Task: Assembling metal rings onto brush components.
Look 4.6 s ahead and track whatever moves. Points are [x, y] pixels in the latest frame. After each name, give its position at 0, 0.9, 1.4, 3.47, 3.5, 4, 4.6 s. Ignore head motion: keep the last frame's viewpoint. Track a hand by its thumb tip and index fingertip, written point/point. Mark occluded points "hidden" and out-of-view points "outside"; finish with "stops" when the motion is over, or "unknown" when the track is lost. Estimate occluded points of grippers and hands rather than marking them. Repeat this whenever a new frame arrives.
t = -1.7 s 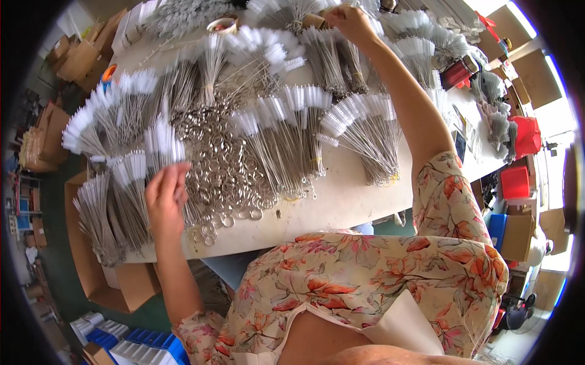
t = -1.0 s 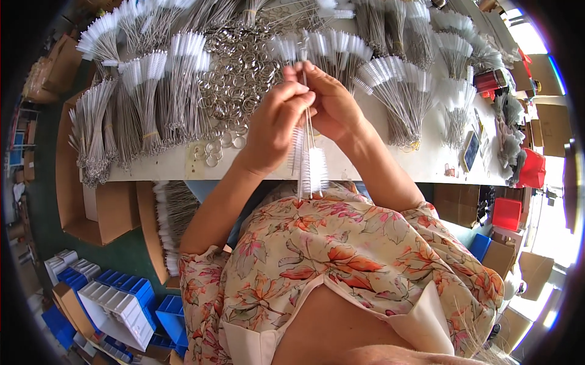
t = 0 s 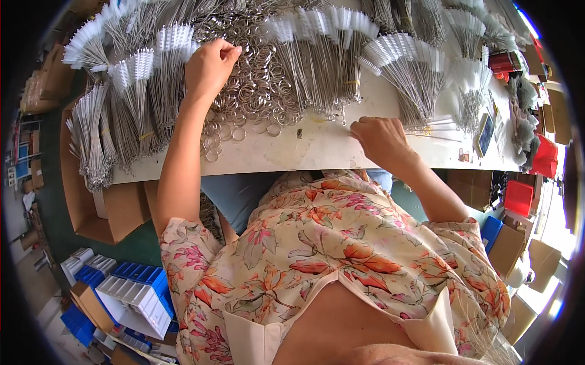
first bunch of white-bristled wire brushes: [425, 130] [368, 84] [245, 88] [318, 135] stops
silver metal ring: hidden [250, 100] [231, 93] [258, 159] stops
left hand: [239, 48]/[231, 51] [235, 98]/[244, 74] [230, 116]/[207, 81] [108, 126]/[106, 135] [108, 126]/[106, 135] [100, 130]/[98, 134] [127, 81]/[131, 77]
right hand: [357, 133]/[362, 133] [270, 119]/[263, 117] [254, 87]/[247, 91] [392, 83]/[396, 77] [389, 87]/[393, 80] [463, 50]/[460, 49] [473, 89]/[474, 91]

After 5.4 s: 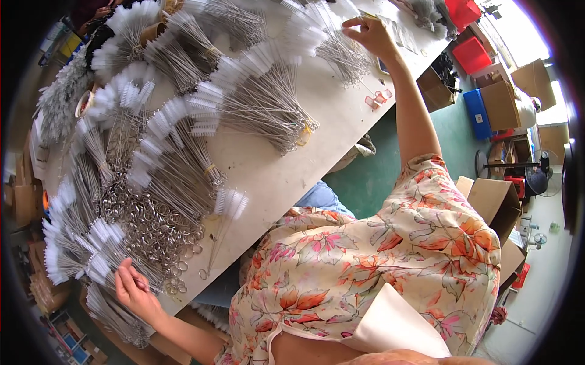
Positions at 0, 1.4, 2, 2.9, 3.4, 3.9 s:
second bunch of white-bristled wire brushes: hidden hidden outside [218, 237] [191, 264] [294, 173]
left hand: [121, 268]/[128, 259] [135, 252]/[143, 245] [140, 250]/[147, 243] [201, 216]/[187, 215] [201, 276]/[178, 261] [202, 268]/[199, 272]
right hand: [344, 33]/[345, 28] outside outside [170, 169]/[164, 180] [192, 259]/[200, 260] [259, 210]/[257, 208]

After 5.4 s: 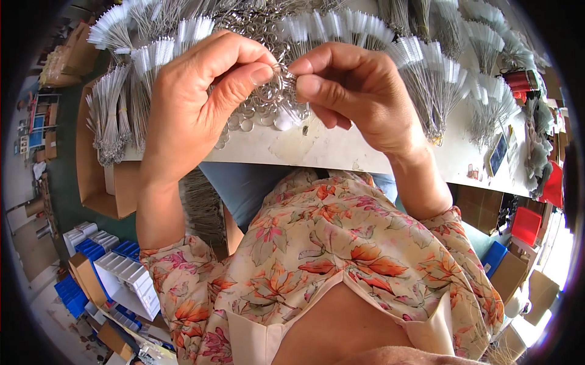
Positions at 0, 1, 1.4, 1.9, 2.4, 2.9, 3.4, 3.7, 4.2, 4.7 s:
first bunch of white-bristled wire brushes: hidden [212, 132] [155, 218] hidden hidden hidden hidden hidden hidden hidden
silver metal ring: [277, 75] [187, 85] [142, 191] hidden hidden hidden hidden hidden hidden hidden
second bunch of white-bristled wire brushes: [287, 100] [240, 127] [153, 228] hidden hidden hidden hidden hidden hidden hidden
left hand: [267, 73]/[271, 62] [165, 78]/[191, 67] [135, 193]/[147, 194] [212, 149]/[212, 145] [218, 156]/[217, 159] [204, 145]/[200, 149] [197, 162]/[198, 166] [211, 236]/[208, 248] [213, 232]/[212, 240] [113, 209]/[109, 209]
right hand: [302, 86]/[294, 83] [223, 102]/[224, 91] [252, 160]/[249, 157] [255, 165]/[251, 162] [246, 169]/[238, 170] [251, 157]/[243, 158] [249, 153]/[244, 155] [246, 154]/[240, 156] [242, 157]/[237, 156] [246, 168]/[242, 165]

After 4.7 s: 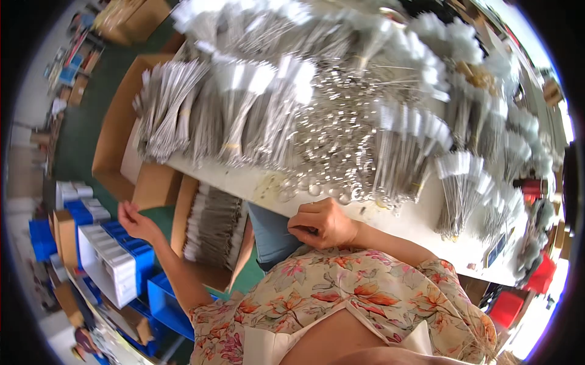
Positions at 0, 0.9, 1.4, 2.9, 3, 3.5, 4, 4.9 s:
third bunch of white-bristled wire brushes: hidden hidden hidden [480, 103] [483, 101] [414, 86] [370, 211] [389, 250]
left hand: [128, 206]/[123, 202] [243, 6]/[245, 9] [305, 40]/[298, 38] [256, 130]/[270, 135] [256, 133]/[270, 137] [422, 127]/[427, 118] [385, 190]/[403, 184] [373, 252]/[378, 237]
right hand: [300, 229]/[299, 226] [408, 62]/[412, 59] [409, 35]/[411, 41] [489, 117]/[489, 118] [490, 118]/[490, 118] [472, 107]/[457, 98] [417, 145]/[408, 138] [384, 242]/[378, 253]

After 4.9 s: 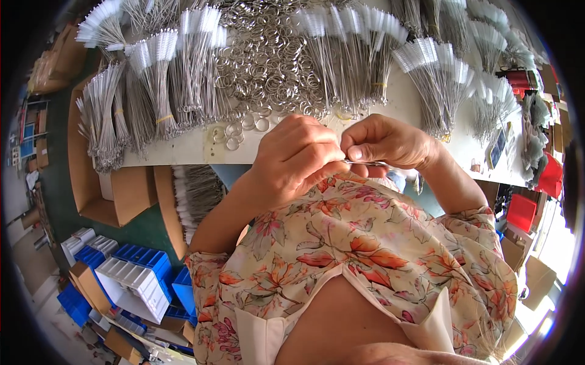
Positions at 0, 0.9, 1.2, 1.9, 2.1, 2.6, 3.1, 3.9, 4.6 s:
third bunch of white-bristled wire brushes: [370, 164] [300, 83] [409, 84] [281, 81] [286, 87] [290, 99] [335, 108] [345, 141] [345, 141]
silver metal ring: hidden [287, 77] [284, 91] [268, 80] [274, 87] [268, 86] [271, 86] [288, 153] [288, 153]
left hand: [342, 169]/[340, 149] [290, 65]/[286, 66] [288, 87]/[290, 71] [270, 90]/[273, 58] [277, 96]/[281, 65] [268, 98]/[271, 67] [273, 95]/[276, 66] [177, 49]/[170, 54] [118, 113]/[117, 119]
right hand: [351, 154]/[351, 169] [312, 86]/[305, 83] [318, 115]/[312, 106] [299, 67]/[292, 72] [302, 84]/[297, 89] [302, 81]/[289, 85] [303, 103]/[303, 101] [344, 48]/[350, 41] [443, 80]/[442, 75]

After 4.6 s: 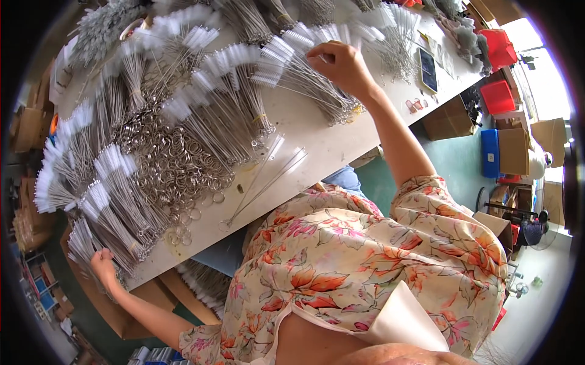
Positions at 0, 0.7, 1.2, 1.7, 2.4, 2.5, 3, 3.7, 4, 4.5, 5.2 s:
fourth bunch of white-bristled wire brushes: hidden [412, 7] [427, 22] [220, 63] [175, 102] [186, 97] [199, 108] [179, 111] [213, 207] [196, 196] [286, 209]
left hand: [104, 248]/[107, 253] [83, 252]/[81, 245] [96, 224]/[102, 211] [216, 113]/[216, 98] [182, 151]/[191, 150] [190, 151]/[196, 149] [207, 150]/[218, 142] [199, 122]/[202, 118] [205, 150]/[189, 144] [270, 230]/[165, 124] [261, 216]/[253, 211]
right hand: [315, 61]/[313, 57] [407, 15]/[406, 12] [434, 6]/[435, 8] [222, 41]/[204, 64] [174, 67]/[171, 80] [163, 85]/[166, 94] [182, 106]/[182, 122] [185, 116]/[171, 120] [204, 102]/[193, 127] [192, 193]/[195, 197] [260, 210]/[266, 216]

